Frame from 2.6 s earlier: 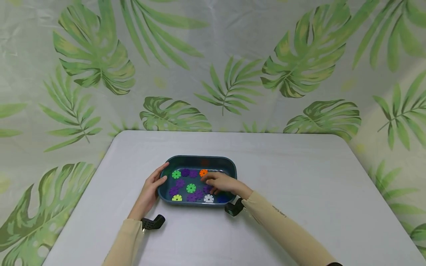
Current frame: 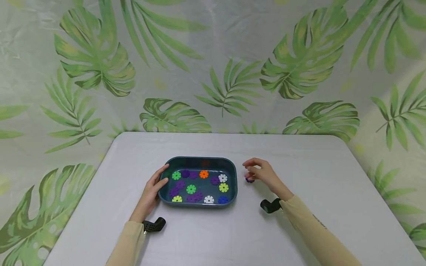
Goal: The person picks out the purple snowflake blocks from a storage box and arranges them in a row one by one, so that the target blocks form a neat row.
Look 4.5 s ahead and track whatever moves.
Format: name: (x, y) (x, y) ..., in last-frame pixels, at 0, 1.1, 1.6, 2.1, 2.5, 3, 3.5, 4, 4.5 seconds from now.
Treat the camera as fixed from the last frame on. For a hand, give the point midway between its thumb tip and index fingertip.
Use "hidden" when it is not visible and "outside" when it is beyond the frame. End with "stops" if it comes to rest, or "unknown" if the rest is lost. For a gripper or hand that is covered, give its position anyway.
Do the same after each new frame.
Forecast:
purple snowflake block: (215, 180) hidden (209, 187) (221, 176) (253, 171) (263, 179) stops
right hand: (248, 166) (213, 181) (210, 183) (225, 171) (256, 168) (266, 174) (237, 167) (196, 189) (193, 197)

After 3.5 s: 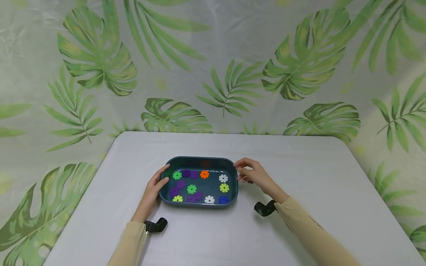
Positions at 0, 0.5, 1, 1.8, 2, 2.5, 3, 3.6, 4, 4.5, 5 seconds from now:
purple snowflake block: (192, 199) (192, 199) (192, 198) (216, 179) (235, 174) (274, 177) (276, 181) stops
right hand: (238, 167) (197, 189) (194, 196) (218, 174) (238, 169) (277, 173) (278, 174) (219, 177) (199, 190) (200, 193) (204, 184)

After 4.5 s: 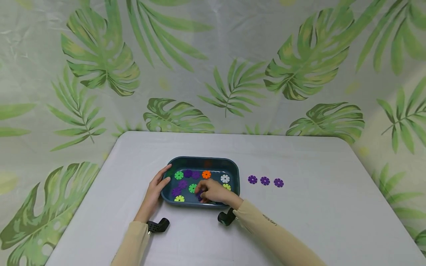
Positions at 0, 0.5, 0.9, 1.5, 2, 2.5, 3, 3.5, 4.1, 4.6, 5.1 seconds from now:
purple snowflake block: (200, 195) (203, 189) (235, 175) (291, 179) (291, 185) stops
purple snowflake block: (183, 185) (183, 185) (183, 185) (183, 185) (183, 185) (183, 185) (183, 185) (183, 185) (184, 183) (199, 172) (248, 165)
right hand: (202, 193) (205, 184) (237, 170) (293, 175) (295, 179) (252, 167) (198, 174) (184, 179) (184, 181) (201, 167) (249, 161)

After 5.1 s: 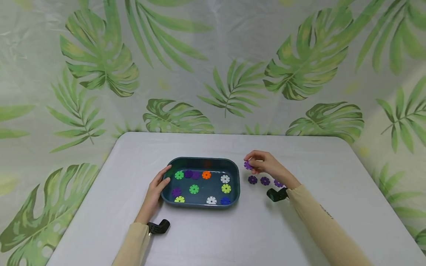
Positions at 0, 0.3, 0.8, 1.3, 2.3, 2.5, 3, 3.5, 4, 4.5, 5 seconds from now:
purple snowflake block: (248, 165) (281, 171) (305, 185) stops
purple snowflake block: (176, 192) (176, 192) (176, 192) (176, 192) (176, 192) (176, 192) (177, 194) (182, 188) (196, 175) (244, 166) (301, 176)
right hand: (249, 161) (282, 167) (305, 180) (282, 165) (183, 181) (181, 184) (178, 188) (184, 184) (198, 171) (246, 161) (303, 172)

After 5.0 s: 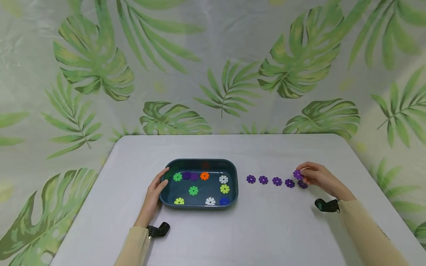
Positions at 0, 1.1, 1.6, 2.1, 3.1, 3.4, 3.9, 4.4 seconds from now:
purple snowflake block: (298, 174) (314, 186) stops
purple snowflake block: (194, 177) (194, 177) (194, 177) (194, 177) (194, 177) (198, 174) (237, 165) (293, 171)
right hand: (300, 170) (261, 161) (209, 163) (195, 173) (194, 177) (200, 170) (239, 160) (294, 166)

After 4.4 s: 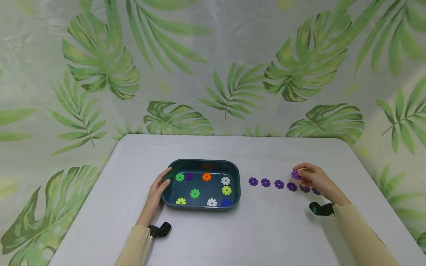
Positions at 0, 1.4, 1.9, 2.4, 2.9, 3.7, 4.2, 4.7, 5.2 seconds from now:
purple snowflake block: (296, 174) (331, 193) stops
dark purple snowflake block: (188, 177) (188, 177) (188, 177) (188, 177) (189, 179) (198, 177) (229, 166) (278, 168) (334, 183)
right hand: (297, 170) (282, 161) (216, 163) (192, 171) (191, 177) (199, 172) (230, 161) (279, 163) (333, 179)

